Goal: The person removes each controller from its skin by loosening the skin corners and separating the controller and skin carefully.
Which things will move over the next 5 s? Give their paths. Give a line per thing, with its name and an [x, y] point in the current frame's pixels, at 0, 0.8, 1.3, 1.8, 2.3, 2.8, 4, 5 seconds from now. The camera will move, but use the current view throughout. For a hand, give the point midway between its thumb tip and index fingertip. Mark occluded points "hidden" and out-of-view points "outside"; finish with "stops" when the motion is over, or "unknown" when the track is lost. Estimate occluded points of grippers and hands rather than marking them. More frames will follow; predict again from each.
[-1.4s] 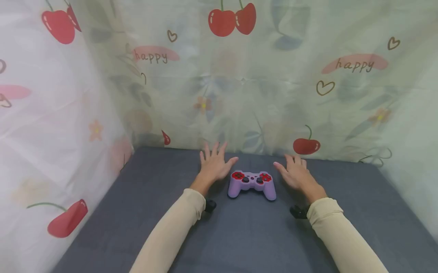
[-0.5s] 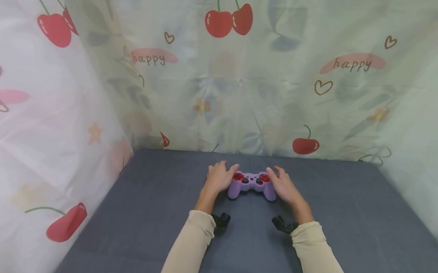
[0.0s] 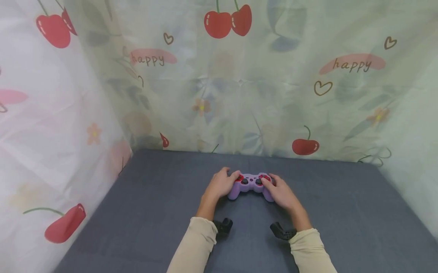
red game controller: [251, 182] [252, 182] [254, 176] [251, 170] [253, 169] [253, 169] [248, 174] [246, 184]
purple silicone controller skin: [251, 184] [252, 185] [253, 179] [250, 176] [252, 174] [253, 174] [248, 180] [242, 188]
left hand: [233, 168] [237, 171] [240, 164] [240, 158] [246, 159] [250, 167] [248, 173] [246, 171]
right hand: [264, 175] [264, 177] [268, 172] [266, 171] [267, 168] [266, 167] [256, 176] [253, 189]

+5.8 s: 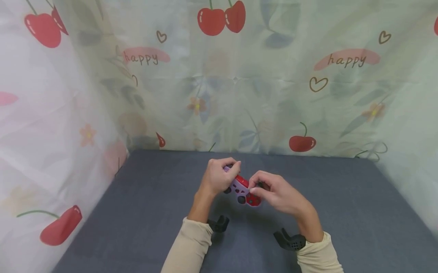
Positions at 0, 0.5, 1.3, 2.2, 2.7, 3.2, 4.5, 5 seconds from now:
red game controller: [242, 184] [241, 183] [250, 178] [249, 177] [247, 179] [250, 174] [252, 169] [253, 170]
purple silicone controller skin: [237, 188] [237, 188] [248, 181] [246, 181] [245, 183] [248, 179] [249, 175] [250, 175]
left hand: [239, 166] [242, 168] [246, 174] [242, 173] [241, 177] [242, 171] [245, 167] [248, 167]
right hand: [249, 189] [249, 188] [258, 180] [262, 181] [262, 182] [265, 179] [263, 167] [262, 170]

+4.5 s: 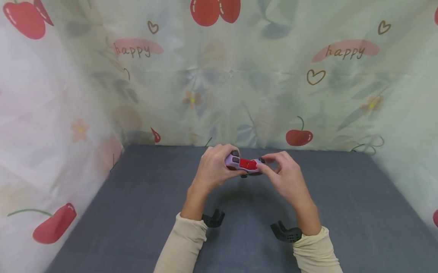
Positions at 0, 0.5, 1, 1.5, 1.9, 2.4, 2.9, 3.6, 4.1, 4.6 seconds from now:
red game controller: [248, 165] [250, 166] [250, 169] [247, 166] [247, 168] [250, 168] [241, 163] [243, 162] [236, 154] [235, 154]
purple silicone controller skin: [245, 171] [246, 171] [246, 172] [245, 172] [244, 173] [247, 174] [241, 170] [243, 169] [240, 159] [240, 158]
left hand: [241, 163] [244, 163] [243, 166] [242, 165] [241, 167] [242, 168] [235, 163] [236, 161] [230, 153] [230, 151]

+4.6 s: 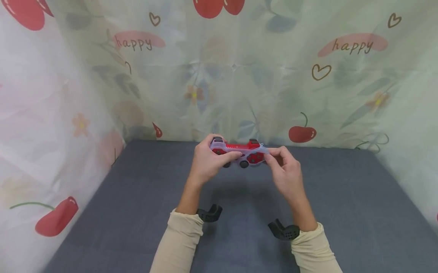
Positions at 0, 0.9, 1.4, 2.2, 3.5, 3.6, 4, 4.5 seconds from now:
red game controller: [237, 150] [237, 151] [239, 152] [240, 152] [244, 156] [244, 156] [245, 157] [240, 154]
purple silicone controller skin: [242, 155] [241, 155] [243, 157] [244, 157] [246, 161] [246, 161] [247, 163] [243, 161]
left hand: [232, 147] [230, 148] [231, 148] [234, 149] [239, 151] [239, 152] [239, 153] [234, 150]
right hand: [264, 155] [259, 159] [258, 152] [260, 152] [258, 167] stops

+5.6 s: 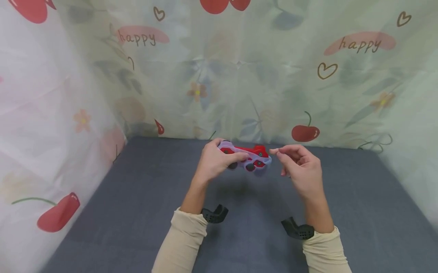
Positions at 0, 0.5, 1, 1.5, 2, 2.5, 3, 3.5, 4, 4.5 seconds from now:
red game controller: [244, 152] [252, 156] [259, 159] [264, 162] [265, 166] [263, 169] [257, 166] [256, 168] stops
purple silicone controller skin: [248, 159] [254, 162] [260, 165] [264, 168] [265, 172] [263, 174] [255, 170] [254, 171] stops
left hand: [238, 151] [244, 154] [252, 155] [257, 158] [257, 166] [257, 165] [249, 157] [246, 156] [250, 160] [244, 157]
right hand: [275, 153] [266, 152] [268, 158] [274, 158] [272, 160] [269, 162] [262, 160] [260, 165] [263, 164] [261, 167]

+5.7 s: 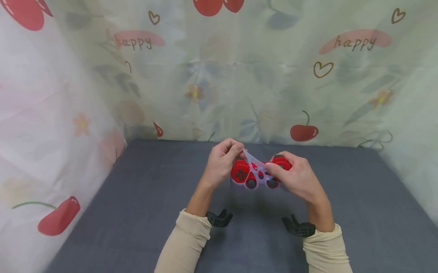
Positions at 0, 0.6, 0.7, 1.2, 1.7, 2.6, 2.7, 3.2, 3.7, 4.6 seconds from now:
red game controller: [259, 170] [265, 167] [265, 167] [268, 161] [274, 157] stops
purple silicone controller skin: [257, 172] [263, 170] [263, 170] [267, 166] [274, 164] stops
left hand: [243, 149] [245, 149] [244, 148] [242, 148] [250, 155] [253, 151] [255, 153] [255, 155] [250, 160] [258, 155]
right hand: [267, 164] [274, 163] [273, 162] [276, 158] [285, 153] stops

